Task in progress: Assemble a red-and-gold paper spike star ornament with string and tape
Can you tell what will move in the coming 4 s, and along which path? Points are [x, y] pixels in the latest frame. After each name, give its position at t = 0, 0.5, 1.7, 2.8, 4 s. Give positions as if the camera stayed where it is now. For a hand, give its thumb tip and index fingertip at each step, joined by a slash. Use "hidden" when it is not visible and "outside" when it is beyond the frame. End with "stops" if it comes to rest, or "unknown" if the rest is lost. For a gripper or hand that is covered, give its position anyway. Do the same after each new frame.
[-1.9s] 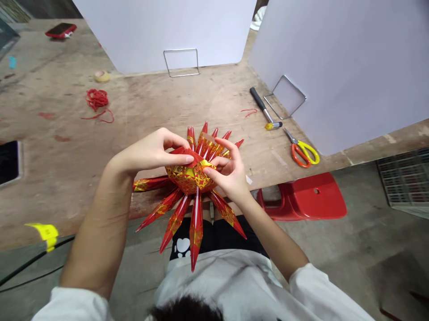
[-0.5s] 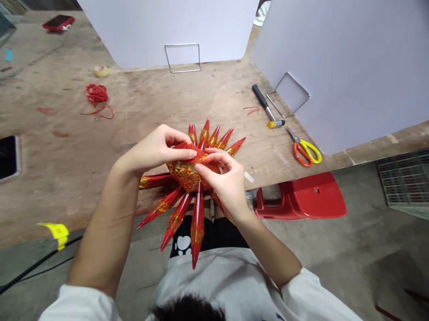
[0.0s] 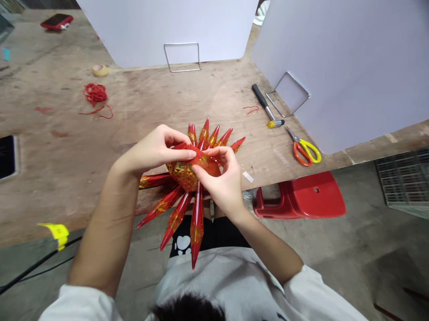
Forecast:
red-and-gold paper spike star ornament: [194, 174] [196, 173] [198, 175] [197, 171] [176, 170]
left hand: [197, 158]/[189, 162] [198, 158]/[189, 162] [199, 160]/[194, 165] [141, 157]/[144, 144] [139, 195]/[142, 190]
right hand: [194, 166]/[209, 157] [196, 164]/[204, 148] [190, 174]/[191, 149] [237, 145]/[231, 140] [229, 178]/[225, 168]

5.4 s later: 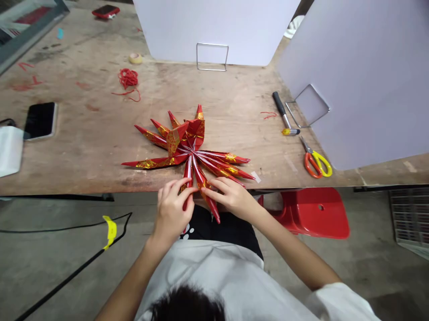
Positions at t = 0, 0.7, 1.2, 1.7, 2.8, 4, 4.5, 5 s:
left hand: [190, 195]/[198, 190] [199, 193]/[199, 192] [205, 192]/[206, 182] [205, 192]/[207, 180] [196, 189]/[203, 169] [206, 202]/[214, 194] [218, 205]/[219, 197] unknown
right hand: [215, 196]/[202, 192] [214, 194]/[204, 192] [217, 194]/[210, 191] [215, 196]/[208, 190] [214, 193]/[210, 176] [213, 211]/[202, 200] [215, 217]/[206, 203] [213, 198]/[207, 185]

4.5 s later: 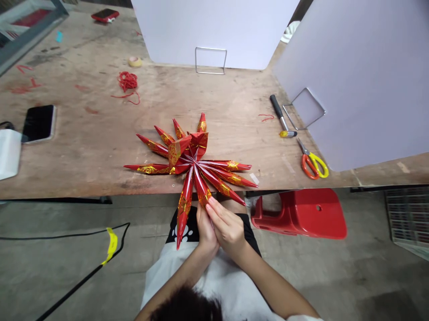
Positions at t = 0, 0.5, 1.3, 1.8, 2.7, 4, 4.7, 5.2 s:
right hand: [215, 219]/[206, 205] [212, 200]/[207, 187] [209, 204]/[202, 193] [209, 200]/[201, 189] [210, 211]/[198, 206] [204, 195]/[194, 184] [204, 182]/[197, 181] [205, 169]/[199, 169]

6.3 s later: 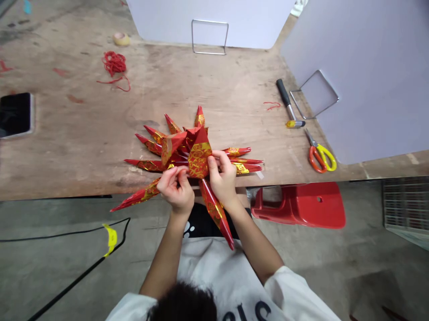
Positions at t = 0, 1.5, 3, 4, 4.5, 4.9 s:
red-and-gold paper spike star ornament: [193, 162] [202, 159] [208, 153] [203, 152] [204, 152] [210, 149]
left hand: [184, 171]/[174, 170] [188, 175]/[183, 177] [196, 148]/[207, 136] [232, 190]/[229, 175] [224, 194]/[236, 182] [210, 140]/[210, 109]
right hand: [210, 158]/[206, 156] [223, 155]/[219, 159] [224, 142]/[220, 146] [217, 133]/[213, 138] [223, 149]/[219, 153] [227, 148]/[224, 148]

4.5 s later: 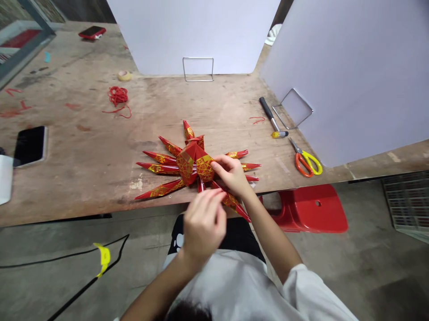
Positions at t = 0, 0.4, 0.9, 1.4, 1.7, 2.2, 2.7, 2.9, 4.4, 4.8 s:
red-and-gold paper spike star ornament: [196, 167] [200, 165] [205, 162] [206, 163] [205, 162] [205, 167] [200, 164] [196, 163] [197, 166] [199, 168]
left hand: [216, 203]/[225, 192] [199, 157]/[197, 133] [206, 153]/[212, 134] [213, 147]/[212, 148] [217, 144]/[207, 147] [216, 162]/[209, 164] [175, 149]/[180, 147] [174, 147]/[179, 146] [161, 137]/[162, 139] [162, 139]/[163, 140]
right hand: [212, 163]/[209, 167] [215, 162]/[213, 162] [220, 162]/[218, 160] [221, 162]/[219, 161] [225, 162]/[221, 156] [207, 187]/[209, 178] [216, 180]/[210, 150] [217, 180]/[207, 177] [227, 189]/[215, 190] [231, 190]/[221, 191]

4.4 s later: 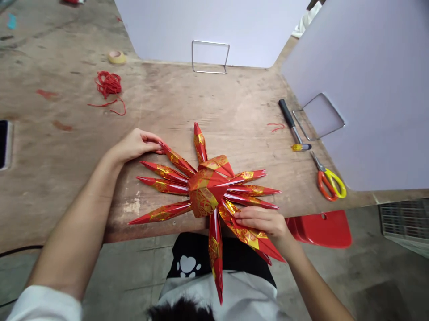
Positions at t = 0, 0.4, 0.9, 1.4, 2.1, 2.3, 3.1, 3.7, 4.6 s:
red-and-gold paper spike star ornament: [211, 190] [214, 191] [215, 191] [217, 194] [223, 202] [223, 203] stops
right hand: [252, 227]/[236, 225] [257, 228]/[242, 226] [260, 227]/[246, 226] [260, 220]/[249, 223] [255, 219]/[250, 220] [253, 225]/[247, 218] [252, 209]/[246, 212] [263, 213]/[255, 219] [295, 248]/[284, 248]

